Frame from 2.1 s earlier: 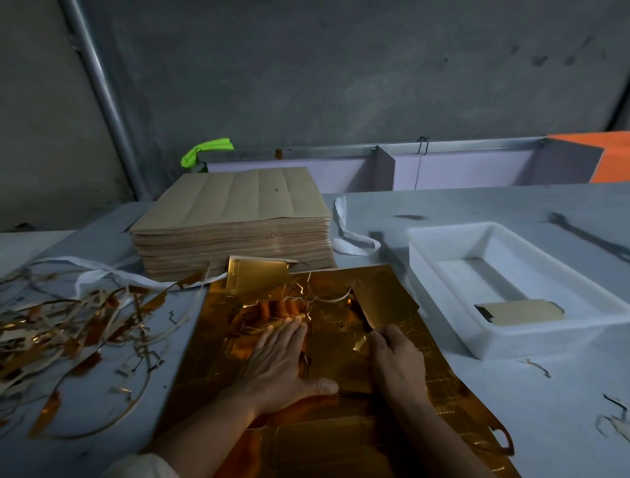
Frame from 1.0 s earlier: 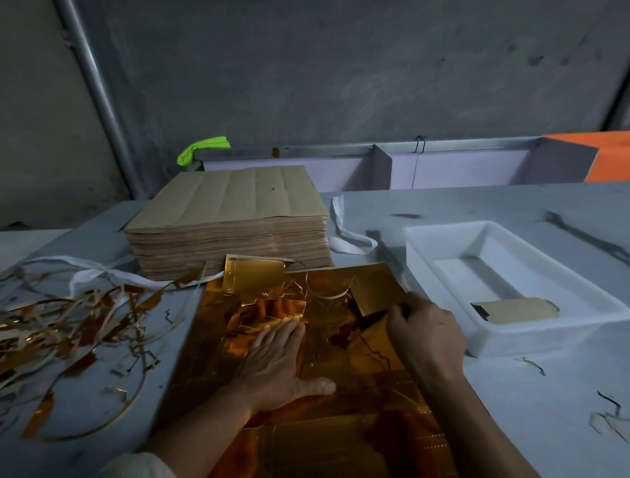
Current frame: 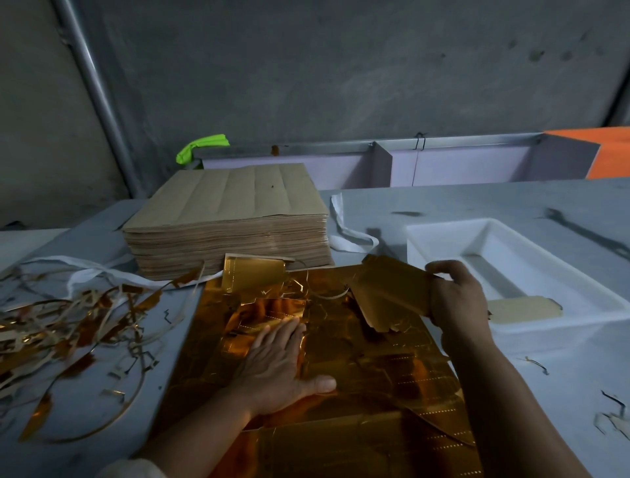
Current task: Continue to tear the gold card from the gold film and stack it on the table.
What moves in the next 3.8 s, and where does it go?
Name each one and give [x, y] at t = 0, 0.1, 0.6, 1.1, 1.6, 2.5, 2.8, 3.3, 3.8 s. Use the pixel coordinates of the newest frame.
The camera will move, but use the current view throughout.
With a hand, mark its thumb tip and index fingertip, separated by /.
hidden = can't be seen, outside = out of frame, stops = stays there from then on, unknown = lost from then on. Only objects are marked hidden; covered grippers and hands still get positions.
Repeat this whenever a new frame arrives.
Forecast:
gold die-cut card: [396, 283] [390, 284] [380, 297] [379, 299] [386, 300] stops
gold die-cut card: hidden hidden hidden hidden hidden [264, 369] [264, 369] [273, 357] [288, 352]
gold die-cut card: [264, 317] [264, 317] [264, 317] [264, 317] [264, 317] [260, 324] [258, 323] [253, 298] [262, 296]
left hand: [333, 383]/[304, 318] [334, 384]/[305, 318] [334, 383]/[304, 318] [333, 383]/[305, 318] [332, 382]/[306, 316] [225, 304]/[210, 291] [237, 325]/[216, 326] [228, 291]/[227, 312] [238, 292]/[238, 307]
right hand: [438, 289]/[421, 270] [431, 295]/[411, 278] [394, 307]/[398, 297] [396, 318]/[402, 300] [309, 333]/[303, 331] [317, 340]/[311, 340] [317, 340]/[312, 340] [313, 319]/[310, 340] [302, 331]/[301, 349]

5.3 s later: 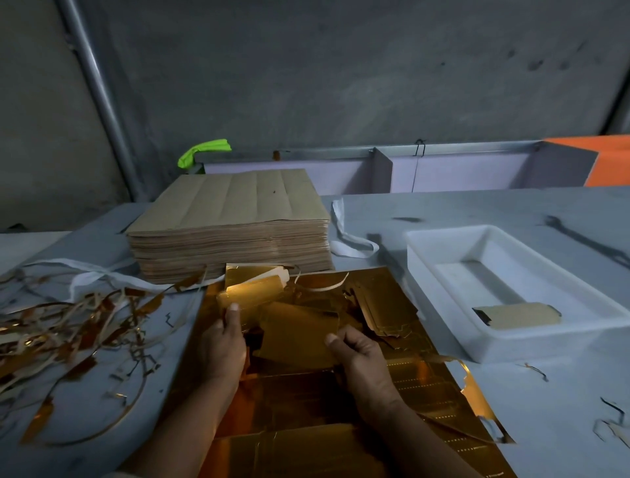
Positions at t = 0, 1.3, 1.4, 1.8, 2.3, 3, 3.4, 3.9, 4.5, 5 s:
gold die-cut card: [299, 336] [337, 291] [338, 290] [341, 283] [353, 271] [382, 303] stops
gold die-cut card: [254, 298] [259, 302] [258, 302] [260, 301] [261, 302] [261, 304] [260, 304] [267, 315] [290, 341] [292, 342]
gold film offcut frame: [477, 400] [486, 410] stops
left hand: [230, 303]/[241, 332] [238, 307]/[244, 331] [238, 307]/[244, 331] [240, 308]/[245, 333] [241, 309]/[245, 333] [243, 308]/[248, 335] [241, 310]/[247, 334] [244, 318]/[251, 333] [250, 308]/[253, 305] [251, 317]/[255, 323]
right hand: [326, 334]/[333, 353] [359, 312]/[343, 324] [359, 314]/[349, 331] [350, 315]/[338, 316] [360, 303]/[346, 314] [391, 304]/[397, 311] [392, 305]/[421, 291] [318, 308]/[311, 323] [332, 329]/[328, 339] [331, 337]/[328, 345]

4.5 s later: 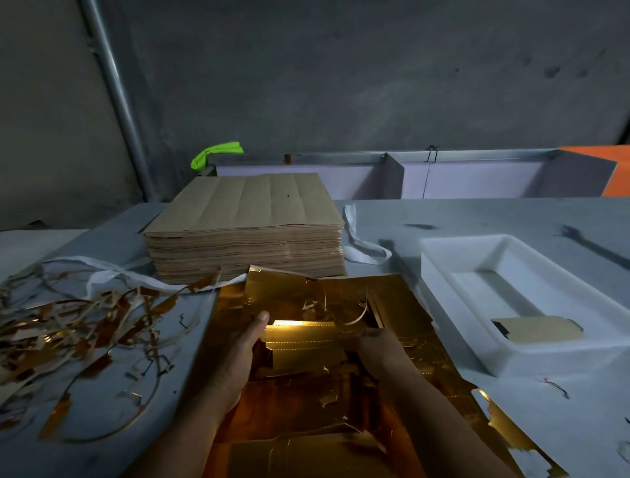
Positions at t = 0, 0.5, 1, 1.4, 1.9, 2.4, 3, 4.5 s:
gold die-cut card: [303, 347] [306, 349] [309, 358] [314, 372] [347, 374] [405, 290] [412, 311] [405, 310]
left hand: [265, 312]/[267, 309] [264, 321]/[269, 327] [249, 321]/[264, 329] [256, 318]/[269, 331] [260, 319]/[271, 333] [262, 325]/[269, 337] [262, 325]/[269, 340] [268, 310]/[276, 343]
right hand: [346, 336]/[341, 346] [345, 345]/[342, 352] [354, 355]/[355, 362] [350, 356]/[349, 371] [373, 328]/[373, 346] [438, 270]/[437, 258] [431, 318]/[425, 301] [317, 345]/[301, 325]

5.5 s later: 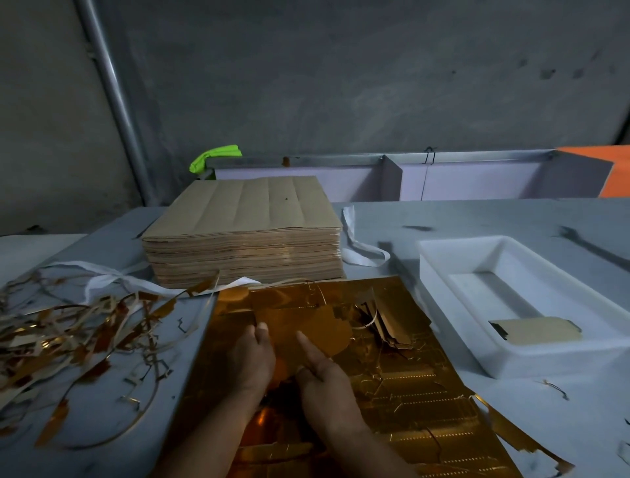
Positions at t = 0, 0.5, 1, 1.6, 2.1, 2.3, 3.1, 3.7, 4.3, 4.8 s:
gold die-cut card: [311, 335] [324, 340] [315, 346] [319, 350] [398, 288] [417, 292] [401, 309] stops
gold die-cut card: [281, 299] [281, 299] [281, 299] [281, 299] [281, 299] [281, 299] [291, 310] [290, 317] [289, 303] [293, 307]
left hand: [258, 320]/[265, 337] [274, 313]/[281, 341] [277, 325]/[280, 343] [272, 319]/[280, 339] [273, 330]/[271, 336] [273, 333]/[267, 335] [272, 335]/[270, 333] [267, 336]/[272, 337] [266, 340]/[272, 339] [268, 335]/[272, 338]
right hand: [299, 361]/[296, 323] [310, 356]/[305, 322] [343, 326]/[351, 308] [362, 326]/[354, 330] [418, 308]/[411, 286] [428, 315]/[426, 290] [416, 335]/[408, 318] [404, 329]/[411, 318] [343, 306]/[352, 324] [335, 351]/[331, 346]

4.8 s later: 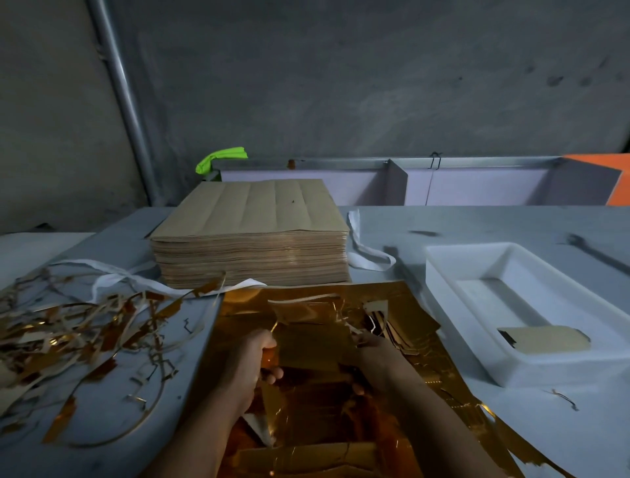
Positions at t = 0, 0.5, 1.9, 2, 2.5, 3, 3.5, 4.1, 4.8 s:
gold die-cut card: [313, 349] [318, 354] [320, 372] [319, 371] [334, 349] [327, 439] [420, 300] [417, 320] [425, 318]
gold die-cut card: [305, 310] [314, 322] [294, 319] [289, 317] [282, 307] [287, 316] [283, 313] [298, 316] [302, 319]
left hand: [274, 338]/[277, 340] [278, 324]/[284, 335] [261, 322]/[272, 335] [259, 321]/[270, 335] [259, 326]/[269, 341] [257, 326]/[267, 333] [256, 332]/[265, 332] [255, 335]/[267, 336] [257, 335]/[269, 337]
right hand: [341, 355]/[337, 350] [348, 364]/[343, 359] [361, 379]/[367, 377] [360, 381]/[368, 385] [365, 356]/[380, 354] [366, 411]/[370, 410] [419, 314]/[419, 326] [408, 334]/[412, 347] [334, 326]/[333, 357]

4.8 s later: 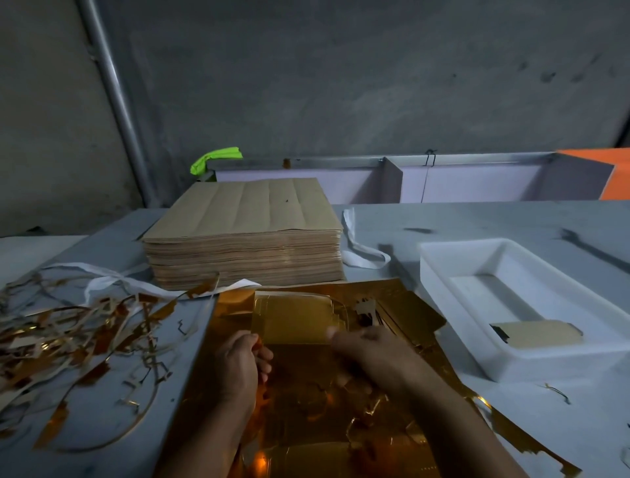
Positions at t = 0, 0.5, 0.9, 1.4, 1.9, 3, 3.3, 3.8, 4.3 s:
gold die-cut card: [295, 318] [302, 327] [309, 334] [307, 355] [307, 364] [301, 426] [338, 300] [408, 272] [418, 300]
left hand: [251, 335]/[263, 338] [257, 337]/[268, 341] [260, 327]/[270, 335] [251, 316]/[272, 330] [264, 331]/[274, 339] [247, 333]/[253, 334] [265, 310]/[279, 325] [416, 412]/[376, 332] [377, 391]/[378, 368]
right hand: [327, 325]/[326, 356] [341, 337]/[337, 349] [345, 353]/[337, 356] [352, 343]/[340, 354] [348, 341]/[339, 351] [334, 387]/[348, 409] [378, 317]/[375, 327] [437, 308]/[428, 308] [430, 320]/[425, 326]

